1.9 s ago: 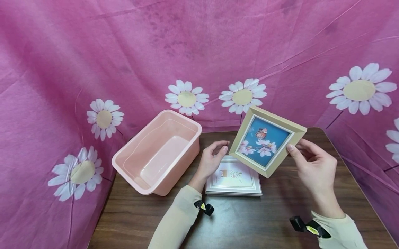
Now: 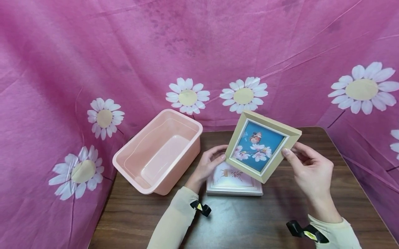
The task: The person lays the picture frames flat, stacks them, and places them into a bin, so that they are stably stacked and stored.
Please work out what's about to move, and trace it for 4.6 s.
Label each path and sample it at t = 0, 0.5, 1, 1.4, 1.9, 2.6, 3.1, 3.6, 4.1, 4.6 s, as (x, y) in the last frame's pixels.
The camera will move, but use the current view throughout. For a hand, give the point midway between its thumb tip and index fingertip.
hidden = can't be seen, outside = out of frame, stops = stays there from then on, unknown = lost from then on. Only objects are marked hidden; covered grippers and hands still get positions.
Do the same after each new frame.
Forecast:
beige picture frame with blue butterfly and flower print: (261, 147) (261, 146) (256, 146) (252, 146) (249, 147) (245, 150) (244, 152) (242, 154) (239, 158) (238, 163)
left hand: (231, 152) (229, 158) (224, 157) (220, 155) (216, 152) (211, 149) stops
right hand: (293, 147) (294, 147) (298, 145) (298, 145) (297, 148) (290, 157) (288, 161) (285, 168) (279, 178) (275, 186)

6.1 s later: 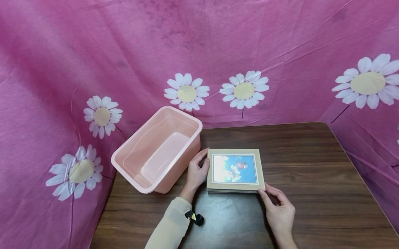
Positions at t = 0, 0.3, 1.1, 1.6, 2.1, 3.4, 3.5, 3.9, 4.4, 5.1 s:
beige picture frame with blue butterfly and flower print: (235, 169) (235, 169) (235, 169) (235, 169) (235, 170) (234, 169) (234, 169) (235, 168) (235, 165) (236, 161)
left hand: (213, 154) (213, 154) (210, 156) (209, 160) (211, 162) (210, 163) (210, 164) (209, 162) (210, 159) (208, 155)
right hand: (267, 190) (268, 191) (272, 184) (271, 169) (268, 165) (266, 163) (266, 163) (268, 161) (271, 158) (272, 152)

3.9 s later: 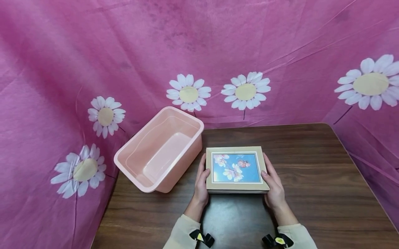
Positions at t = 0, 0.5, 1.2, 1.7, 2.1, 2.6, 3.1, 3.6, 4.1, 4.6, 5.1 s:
beige picture frame with blue butterfly and flower print: (236, 168) (236, 165) (237, 161) (238, 154) (235, 149) (230, 141) (219, 130) (208, 125) (197, 119) (184, 116) (174, 117)
stack of white picture frames: (237, 192) (238, 190) (239, 187) (240, 183) (237, 179) (233, 174) (224, 166) (214, 160) (204, 154) (193, 151) (184, 150)
left hand: (210, 163) (211, 159) (210, 155) (207, 148) (204, 143) (195, 136) (181, 128) (166, 123) (154, 120) (140, 120) (132, 122)
right hand: (269, 162) (272, 158) (273, 153) (276, 144) (275, 138) (273, 127) (262, 112) (250, 102) (237, 96) (222, 92) (208, 92)

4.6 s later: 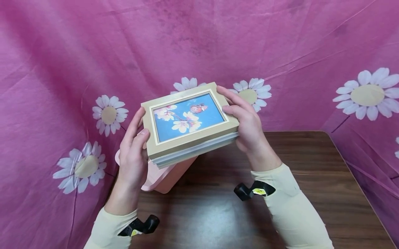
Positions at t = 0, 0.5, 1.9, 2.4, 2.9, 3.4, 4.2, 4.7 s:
beige picture frame with blue butterfly and flower print: (188, 118) (178, 118) (153, 129) (152, 131) (153, 132) (156, 133) (157, 136) (158, 139)
stack of white picture frames: (196, 151) (187, 150) (168, 152) (166, 153) (168, 151) (170, 151) (171, 152) (171, 154)
left hand: (146, 119) (138, 121) (123, 140) (125, 143) (127, 144) (134, 143) (137, 146) (139, 148)
right hand: (226, 95) (212, 95) (179, 106) (176, 109) (174, 111) (176, 113) (175, 118) (175, 120)

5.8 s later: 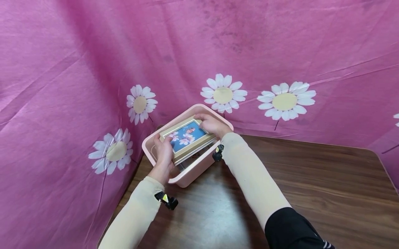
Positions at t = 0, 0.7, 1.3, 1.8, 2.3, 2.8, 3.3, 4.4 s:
beige picture frame with blue butterfly and flower print: (184, 136) (192, 148) stops
left hand: (167, 136) (166, 135) (167, 133) (170, 135) (172, 140) (173, 141) (176, 141) (198, 141)
right hand: (200, 121) (197, 120) (201, 116) (212, 119) (224, 124) (237, 130) (253, 135) (281, 144)

